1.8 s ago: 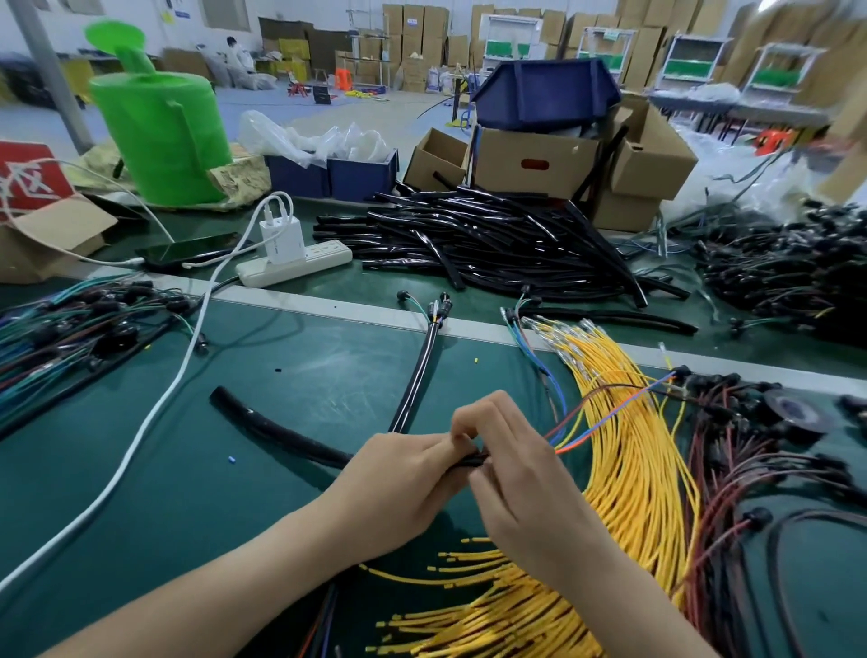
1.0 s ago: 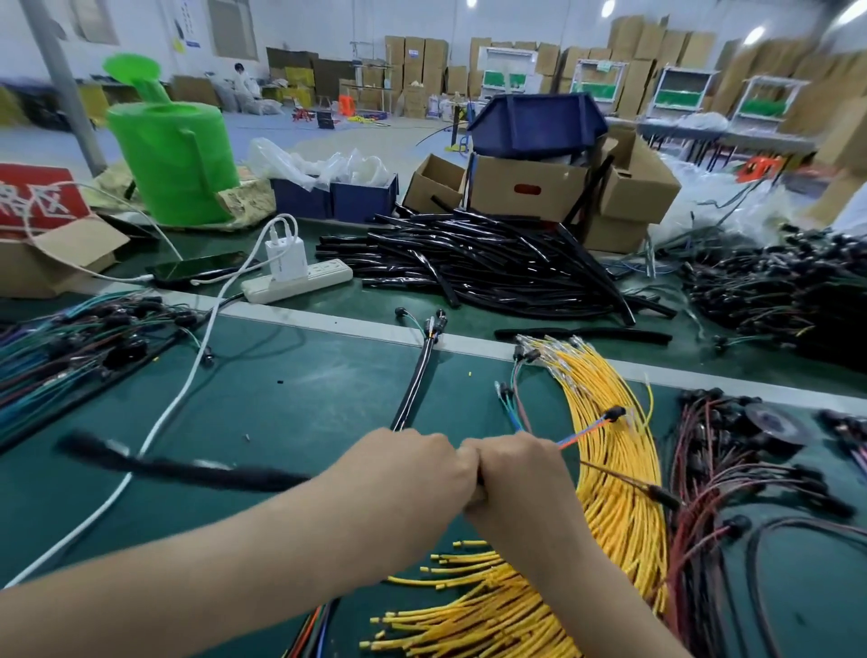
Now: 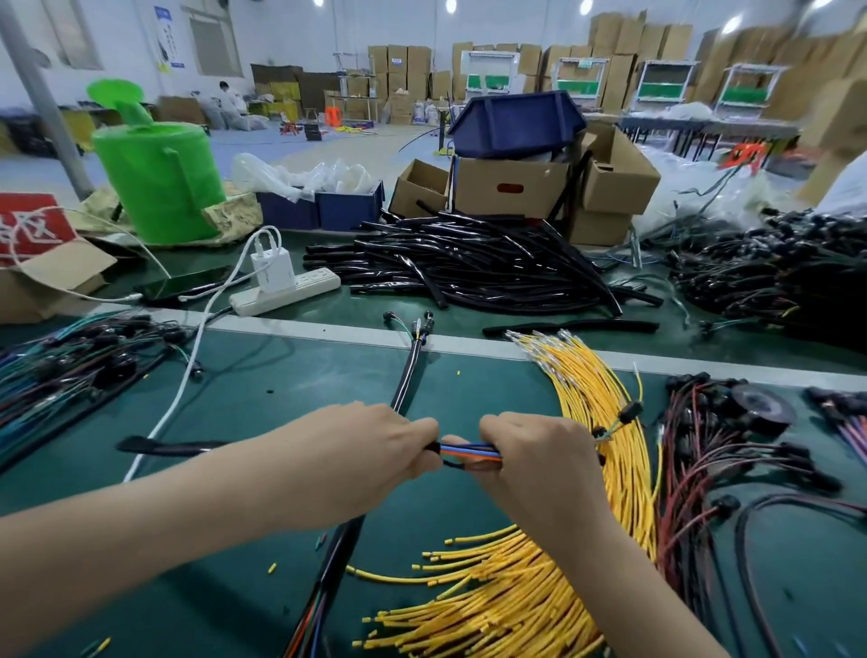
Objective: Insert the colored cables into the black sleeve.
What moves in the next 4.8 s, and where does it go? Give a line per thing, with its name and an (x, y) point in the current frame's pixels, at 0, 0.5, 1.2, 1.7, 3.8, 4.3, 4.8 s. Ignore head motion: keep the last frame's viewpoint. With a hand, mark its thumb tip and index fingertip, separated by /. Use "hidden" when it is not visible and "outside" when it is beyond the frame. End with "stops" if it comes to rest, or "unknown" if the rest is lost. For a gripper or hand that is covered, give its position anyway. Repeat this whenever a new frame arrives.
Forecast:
black sleeve: (257, 450) (260, 437) (284, 465) (310, 451) (365, 458) (344, 519) (287, 426)
multicolored cable bundle: (471, 454) (470, 447) (451, 443) (463, 450) (470, 442) (391, 488) (287, 426)
left hand: (443, 455)/(413, 453) (426, 433)/(397, 441) (404, 431)/(375, 476) (401, 428)/(361, 473) (454, 459)/(434, 454) unknown
right hand: (447, 441)/(497, 465) (434, 449)/(436, 434) (457, 419)/(476, 476) (428, 464)/(436, 450) (472, 439)/(499, 441) (473, 421)/(513, 439) (381, 363)/(348, 329)

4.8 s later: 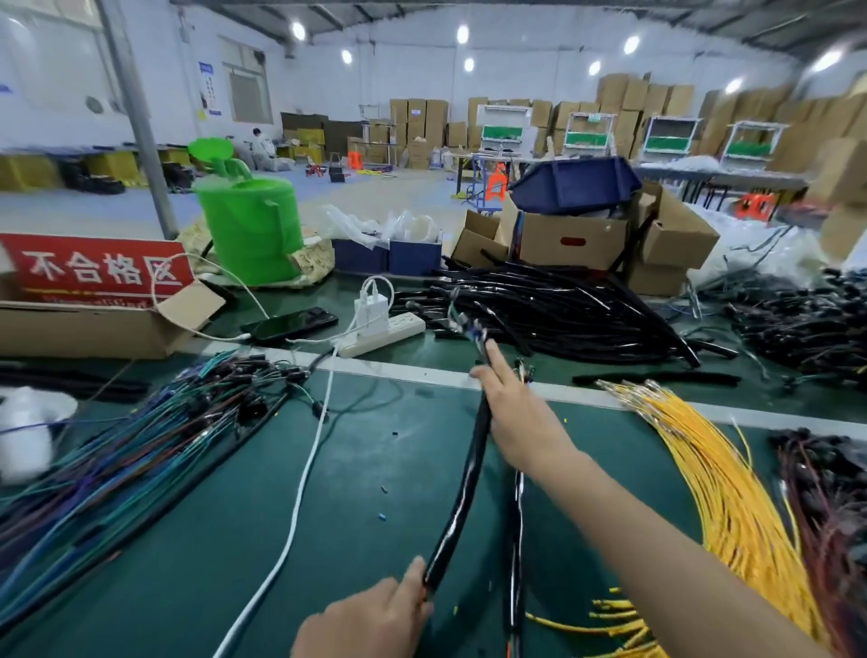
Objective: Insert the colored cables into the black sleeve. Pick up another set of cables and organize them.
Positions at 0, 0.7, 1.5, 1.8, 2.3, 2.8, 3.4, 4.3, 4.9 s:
black sleeve: (471, 472) (484, 511) (534, 434) stops
multicolored cable bundle: (471, 472) (484, 512) (509, 515) stops
green, blue and brown cable set: hidden hidden hidden (56, 492) (140, 454) (202, 357) (330, 455) (599, 362) (625, 426)
left hand: (422, 543)/(413, 594) (340, 500)/(345, 471) (205, 414)/(192, 415) (167, 322)/(163, 331) (212, 342)/(226, 352) (332, 209)/(347, 223) (343, 390)/(365, 382) (390, 489)/(384, 503) (561, 475)/(577, 512)
right hand: (510, 411)/(473, 376) (513, 444)/(480, 425) (589, 408)/(560, 413) (590, 410)/(562, 411) (588, 447)/(564, 449) (546, 450)/(528, 437) (374, 408)/(341, 427) (747, 206)/(670, 231) (646, 360)/(648, 365)

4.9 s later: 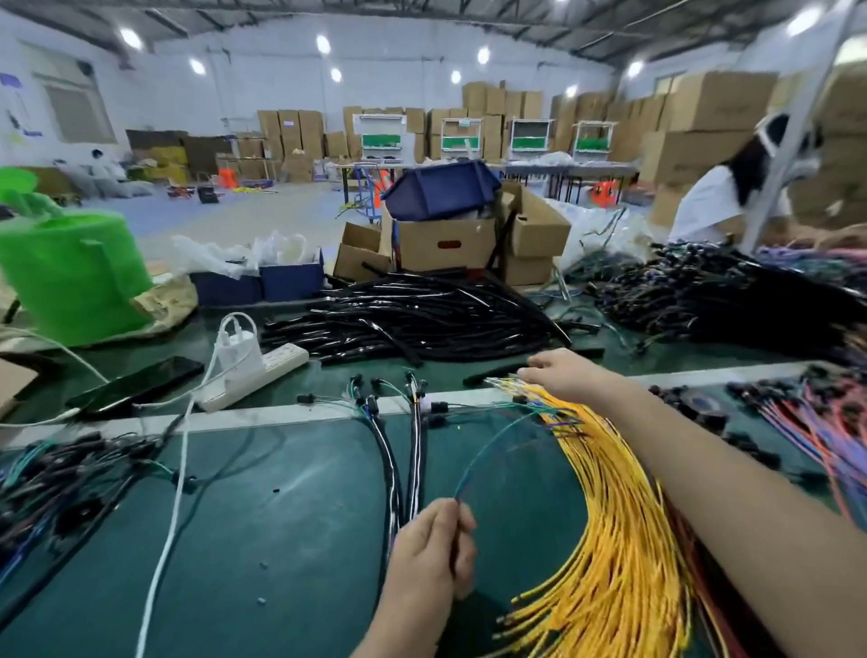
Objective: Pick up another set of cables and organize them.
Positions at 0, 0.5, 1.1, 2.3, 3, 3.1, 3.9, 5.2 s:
green, blue and brown cable set: (508, 427) (493, 417) (498, 425) (554, 466) (564, 451) (565, 454) (563, 464) (560, 491)
yellow wire: hidden (618, 455) (629, 401) (555, 442) (569, 484) (569, 492) (571, 502) (573, 536)
left hand: (451, 496)/(469, 531) (428, 487)/(446, 502) (432, 491)/(447, 503) (474, 529)/(493, 523) (448, 503)/(465, 504) (445, 499)/(452, 497) (434, 493)/(448, 474) (424, 488)/(443, 474)
right hand: (520, 358)/(525, 361) (598, 444)/(600, 443) (600, 353)/(601, 358) (587, 394)/(584, 405) (434, 490)/(439, 484) (433, 494)/(433, 488) (436, 487)/(441, 488) (665, 444)/(676, 454)

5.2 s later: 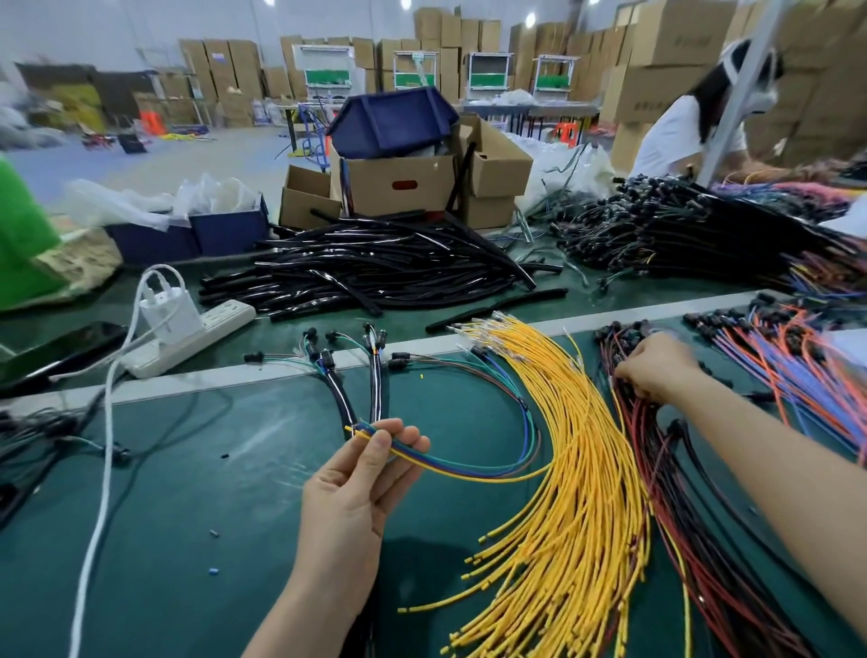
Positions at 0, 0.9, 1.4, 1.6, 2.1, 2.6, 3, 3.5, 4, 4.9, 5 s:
green, blue and brown cable set: (528, 427) (531, 430) (538, 433) (541, 431) (502, 374) (519, 387) (518, 386) (505, 377) (513, 387) (528, 417) (530, 418)
yellow wire: (542, 471) (543, 465) (543, 475) (541, 479) (510, 468) (523, 464) (518, 470) (482, 477) (475, 476) (544, 456) (544, 456)
red and black cable: (637, 407) (673, 183) (534, 220) (474, 246) (489, 397) (502, 419) (484, 420) (506, 407) (514, 433) (548, 441) (549, 441)
left hand: (384, 439)/(404, 423) (380, 436)/(402, 422) (401, 445)/(426, 431) (417, 447)/(441, 431) (394, 434)/(414, 416) (407, 428)/(405, 424) (391, 436)/(409, 422) (394, 436)/(412, 425) (387, 430)/(405, 421) (398, 439)/(409, 420) (407, 441)/(412, 417)
right hand: (627, 372)/(637, 381) (699, 151)/(687, 164) (614, 156)/(602, 153) (567, 195)/(548, 197) (533, 369)/(519, 378) (541, 372)/(521, 382) (486, 391)/(525, 438) (435, 408)/(424, 402) (434, 420)/(428, 425) (435, 452)/(446, 468) (438, 453)/(451, 472)

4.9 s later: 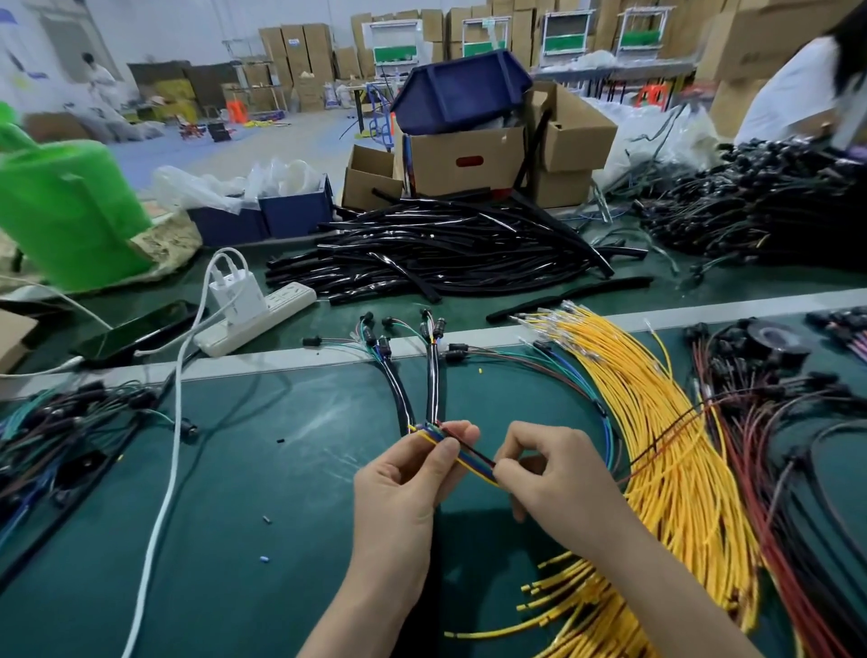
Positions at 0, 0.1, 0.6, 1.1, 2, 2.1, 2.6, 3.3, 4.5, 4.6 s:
green, blue and brown cable set: (606, 434) (608, 435) (603, 434) (611, 448) (635, 453) (629, 453) (567, 476) (577, 477) (605, 433) (607, 434)
yellow wire: (623, 482) (624, 482) (617, 479) (599, 500) (620, 510) (618, 510) (590, 498) (600, 503) (519, 483) (521, 486)
red and black cable: (630, 465) (631, 466) (621, 465) (597, 480) (626, 489) (618, 488) (591, 474) (586, 472) (625, 460) (625, 462)
orange and blue cable: hidden hidden hidden hidden outside outside (606, 374) (594, 444) (618, 464) (618, 464)
left hand: (453, 446)/(465, 425) (462, 449)/(469, 422) (453, 449)/(465, 434) (438, 443)/(457, 439) (461, 442)/(479, 432) (462, 441)/(480, 430) (459, 438)/(476, 419) (448, 441)/(464, 425) (437, 434)/(451, 424) (438, 435)/(452, 422)
right hand: (492, 461)/(505, 481) (496, 463)/(510, 487) (470, 461)/(478, 478) (694, 289)/(700, 312) outside outside (654, 357)/(628, 365) (669, 424)/(644, 428) (476, 417)/(472, 419) (476, 419)/(474, 424)

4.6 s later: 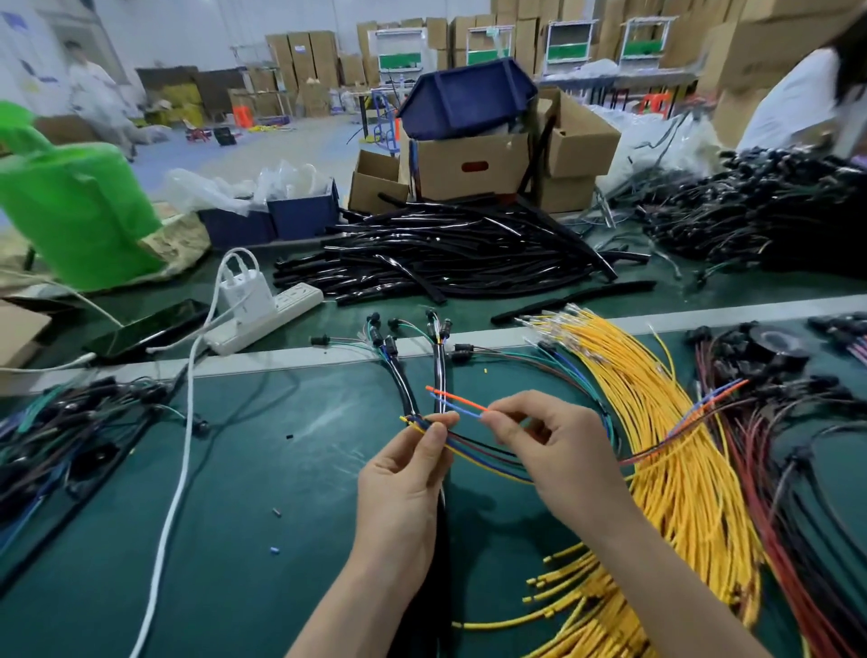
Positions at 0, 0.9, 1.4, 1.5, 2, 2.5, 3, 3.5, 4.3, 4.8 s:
green, blue and brown cable set: (610, 431) (607, 439) (606, 438) (607, 438) (607, 439) (616, 439) (622, 443) (632, 433) stops
yellow wire: (526, 482) (618, 484) (618, 484) (619, 483) (621, 491) (624, 498) (639, 503) (658, 504) (664, 498) (675, 477)
red and black cable: (627, 459) (622, 466) (621, 469) (622, 468) (624, 475) (623, 475) (642, 476) (657, 477) (664, 472) (675, 470)
orange and blue cable: (620, 461) (608, 469) (608, 470) (608, 469) (617, 473) (616, 475) (635, 477) (651, 479) (658, 474) (665, 476)
black sleeve: (573, 297) (573, 297) (573, 297) (573, 297) (573, 297) (573, 297) (573, 297) (573, 297) (440, 183) (328, 471)
left hand: (444, 432)/(458, 419) (445, 434)/(459, 425) (444, 432)/(459, 423) (446, 430)/(458, 419) (461, 437)/(458, 417) (444, 451)/(453, 451) (455, 468)/(464, 458) (471, 331)/(473, 343) (411, 58)/(412, 61) (465, 434)/(461, 413)
right hand: (481, 417)/(480, 422) (474, 438)/(466, 457) (477, 434)/(469, 456) (475, 434)/(468, 454) (466, 437)/(456, 455) (446, 469)/(455, 438) (460, 463)/(460, 457) (477, 448)/(479, 447) (485, 446)/(485, 445) (497, 432)/(488, 427)

